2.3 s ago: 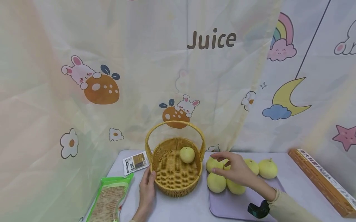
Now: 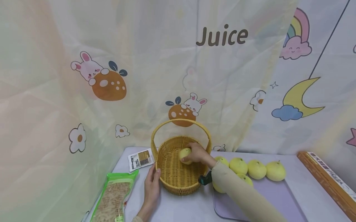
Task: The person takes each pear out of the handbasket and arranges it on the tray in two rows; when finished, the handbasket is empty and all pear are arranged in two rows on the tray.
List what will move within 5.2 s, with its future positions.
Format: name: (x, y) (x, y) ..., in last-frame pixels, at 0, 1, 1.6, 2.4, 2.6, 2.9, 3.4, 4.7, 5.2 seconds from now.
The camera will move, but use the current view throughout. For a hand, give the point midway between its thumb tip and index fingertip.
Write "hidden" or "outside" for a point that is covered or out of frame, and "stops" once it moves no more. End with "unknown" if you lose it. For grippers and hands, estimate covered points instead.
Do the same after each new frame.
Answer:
yellow-green pear: (186, 156) (180, 158) (177, 158) (185, 161) (191, 161) (202, 163) (225, 164) (267, 181) (265, 186)
right hand: (185, 154) (175, 159) (173, 159) (182, 160) (188, 160) (199, 163) (223, 163) (264, 178) (265, 183)

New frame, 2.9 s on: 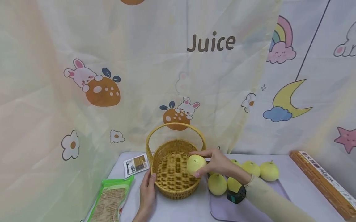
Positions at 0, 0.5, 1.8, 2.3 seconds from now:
yellow-green pear: (196, 165) (218, 166) (261, 181) (259, 186)
right hand: (194, 165) (216, 165) (257, 178) (258, 183)

